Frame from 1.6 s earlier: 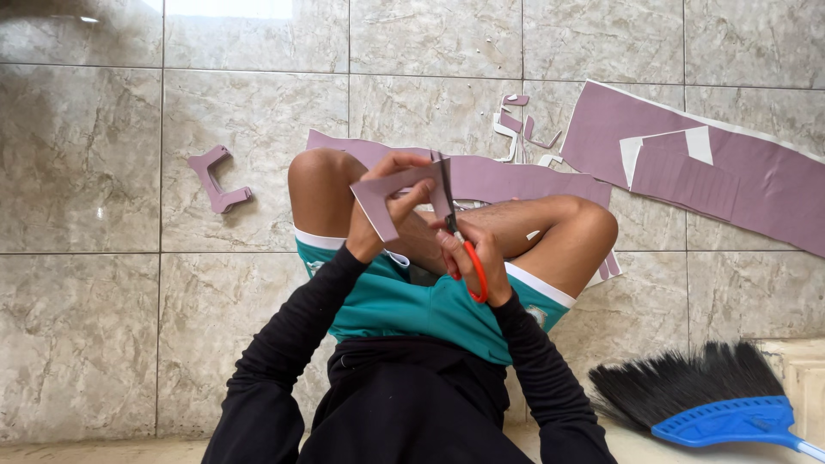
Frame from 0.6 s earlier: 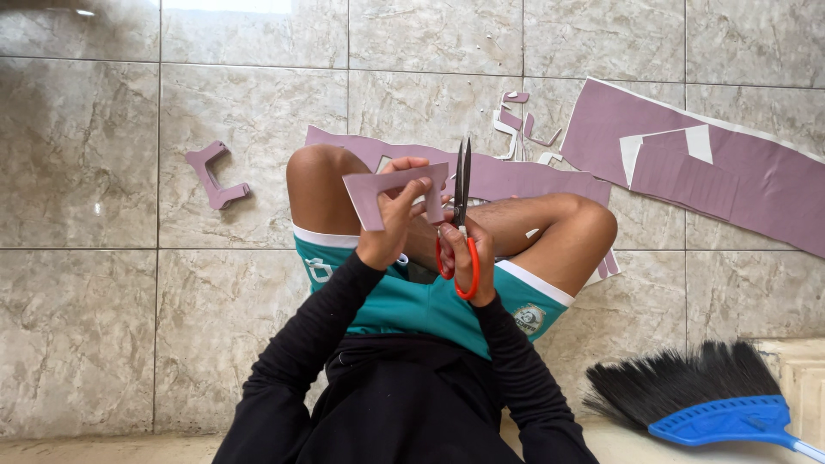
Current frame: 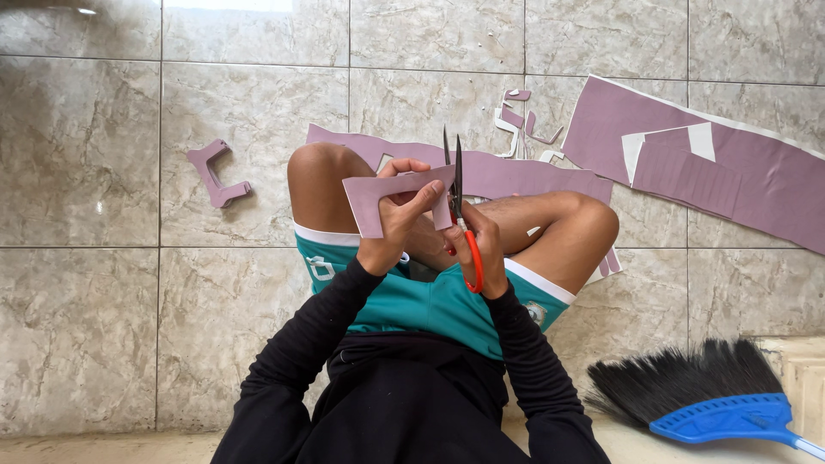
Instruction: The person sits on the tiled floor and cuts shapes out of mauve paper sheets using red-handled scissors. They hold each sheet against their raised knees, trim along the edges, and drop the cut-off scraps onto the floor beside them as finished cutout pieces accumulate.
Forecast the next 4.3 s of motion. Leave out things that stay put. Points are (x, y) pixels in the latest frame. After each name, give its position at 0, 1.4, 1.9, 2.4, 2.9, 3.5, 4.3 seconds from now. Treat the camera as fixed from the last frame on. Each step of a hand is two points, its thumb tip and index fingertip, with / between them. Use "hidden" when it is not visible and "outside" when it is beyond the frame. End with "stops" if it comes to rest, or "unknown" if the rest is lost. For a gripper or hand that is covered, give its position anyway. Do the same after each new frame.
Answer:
red-handled scissors: (460, 222) (458, 235) (454, 237) (454, 241) (460, 237) (457, 238) (460, 232)
mauve U-shaped cutout: (397, 184) (431, 138) (431, 154) (430, 165) (439, 182) (443, 222) (448, 229)
left hand: (433, 187)/(425, 168) (421, 191)/(423, 153) (426, 195)/(426, 172) (429, 189)/(422, 164) (436, 203)/(434, 174) (431, 198)/(430, 176) (438, 209)/(434, 173)
right hand: (447, 223)/(442, 219) (442, 237)/(436, 235) (442, 238)/(427, 228) (441, 242)/(434, 248) (446, 236)/(437, 243) (440, 237)/(426, 225) (447, 233)/(436, 223)

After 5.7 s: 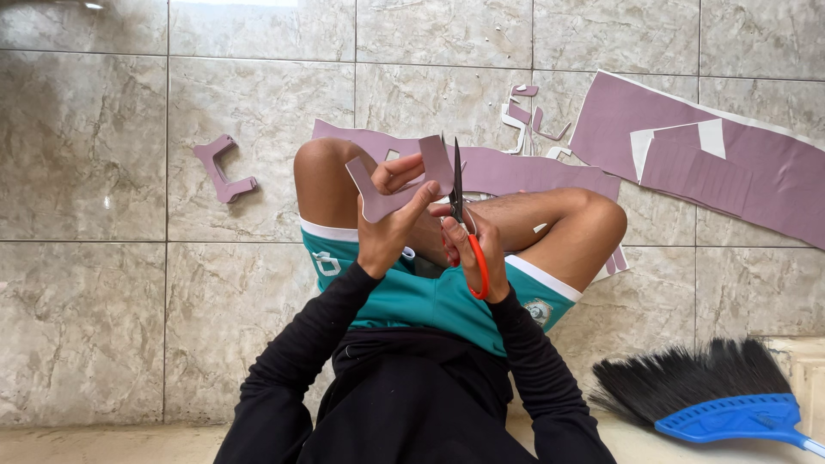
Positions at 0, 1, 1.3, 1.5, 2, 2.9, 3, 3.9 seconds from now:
red-handled scissors: (462, 224) (469, 221) (471, 217) (472, 211) (460, 216) (345, 246) (341, 242) (459, 221)
mauve U-shaped cutout: (404, 197) (408, 186) (415, 190) (417, 186) (381, 193) (199, 171) (187, 166) (184, 162)
left hand: (433, 185)/(420, 156) (438, 184)/(441, 166) (446, 179)/(445, 158) (449, 177)/(447, 156) (404, 189)/(393, 174) (218, 153)/(192, 153) (213, 147)/(163, 142) (380, 124)/(371, 125)
right hand: (448, 217)/(433, 215) (461, 220)/(436, 219) (466, 210)/(460, 242) (466, 206)/(455, 235) (453, 209)/(438, 216) (331, 252)/(332, 258) (328, 246)/(329, 255) (453, 215)/(437, 218)

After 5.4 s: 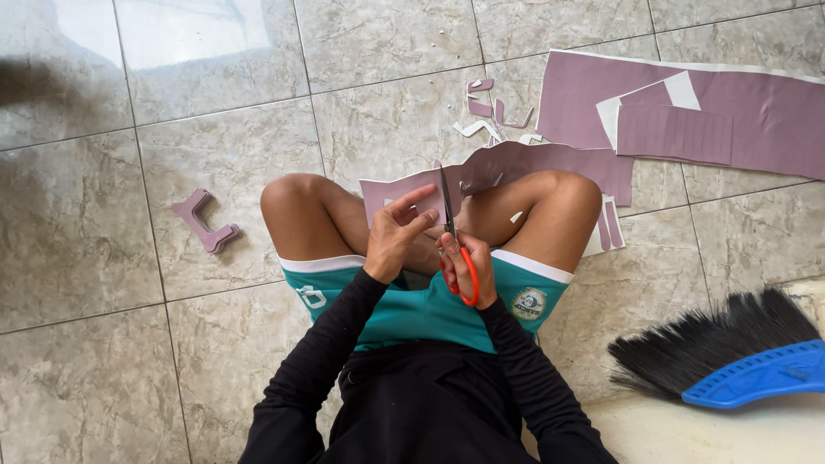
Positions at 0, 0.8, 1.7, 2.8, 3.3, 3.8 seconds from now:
red-handled scissors: (452, 237) (476, 196) (437, 235) stops
mauve U-shaped cutout: (397, 196) (373, 160) (354, 162) (392, 145) (396, 148) (420, 166)
long narrow mauve paper strip: (518, 162) (494, 168) stops
left hand: (435, 215)/(433, 188) (399, 194)/(400, 182) (392, 181)/(390, 167) (381, 187)/(372, 140) (382, 188)/(377, 149) (391, 195)/(395, 177)
right hand: (447, 236)/(440, 254) (454, 199)/(458, 186) (423, 239)/(422, 241) (411, 242)/(407, 233) (411, 242)/(420, 250) (418, 235)/(405, 233)

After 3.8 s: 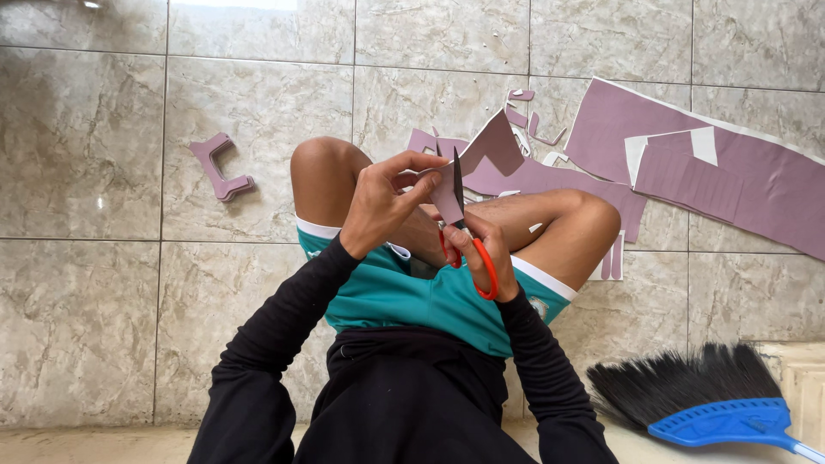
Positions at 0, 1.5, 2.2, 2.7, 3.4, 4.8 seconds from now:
mauve U-shaped cutout: (472, 157) (453, 151) (459, 178) (443, 187) (460, 208) (441, 211)
left hand: (436, 180)/(443, 163) (445, 174)/(447, 140) (452, 189)/(452, 153) (432, 159)/(430, 126) (440, 179)/(441, 162) (423, 181)/(433, 151)
right hand: (452, 226)/(435, 222) (454, 230)/(442, 239) (455, 222)/(443, 219) (450, 236)/(439, 242) (460, 230)/(445, 234) (456, 232)/(448, 242)

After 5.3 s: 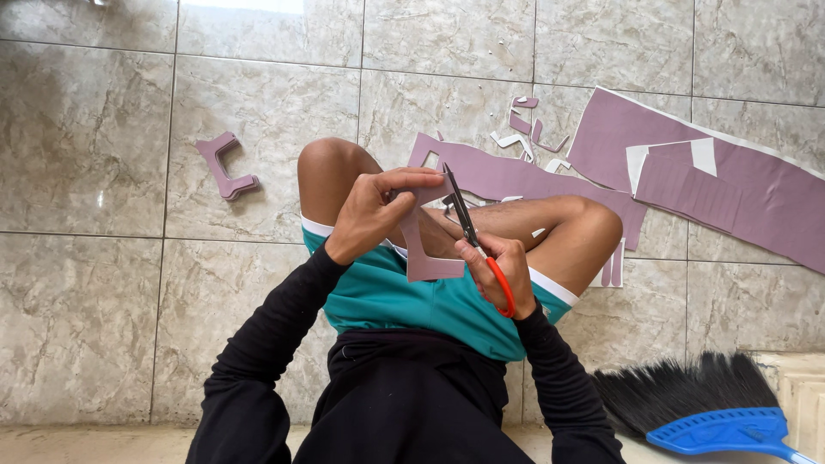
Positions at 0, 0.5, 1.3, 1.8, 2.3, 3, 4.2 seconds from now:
red-handled scissors: (474, 242) (508, 210) (450, 231) (452, 232) (460, 230) (463, 223) (460, 231)
mauve U-shaped cutout: (412, 232) (425, 204) (387, 159) (389, 162) (411, 194) (415, 207) (409, 140)
left hand: (406, 198)/(439, 183) (457, 220)/(456, 192) (423, 175)/(408, 132) (427, 178)/(413, 136) (434, 196)/(431, 175) (442, 202)/(434, 184) (432, 190)/(420, 164)
right hand: (460, 245)/(459, 252) (475, 209)/(486, 200) (439, 232)/(429, 215) (439, 233)/(434, 238) (449, 230)/(438, 233) (451, 225)/(440, 233) (447, 230)/(432, 227)

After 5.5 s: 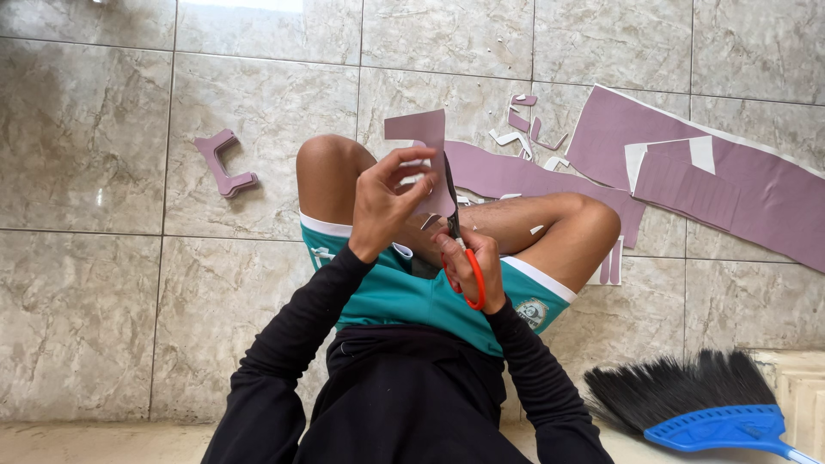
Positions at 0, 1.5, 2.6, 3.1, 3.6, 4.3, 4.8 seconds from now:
red-handled scissors: (456, 235) (450, 224) (444, 211) (450, 223) (451, 226) (444, 227) (443, 230)
mauve U-shaped cutout: (436, 161) (445, 218) (436, 211) (434, 224) (423, 229) (393, 213) (387, 207)
left hand: (433, 180)/(429, 154) (432, 194)/(430, 175) (421, 183)/(419, 169) (426, 199)/(420, 164) (427, 201)/(415, 157) (426, 201)/(407, 164) (416, 195)/(405, 166)
right hand: (443, 235)/(433, 241) (440, 231)/(421, 230) (428, 224)/(419, 208) (441, 229)/(428, 214) (436, 233)/(433, 215) (429, 228)/(420, 223) (433, 226)/(416, 222)

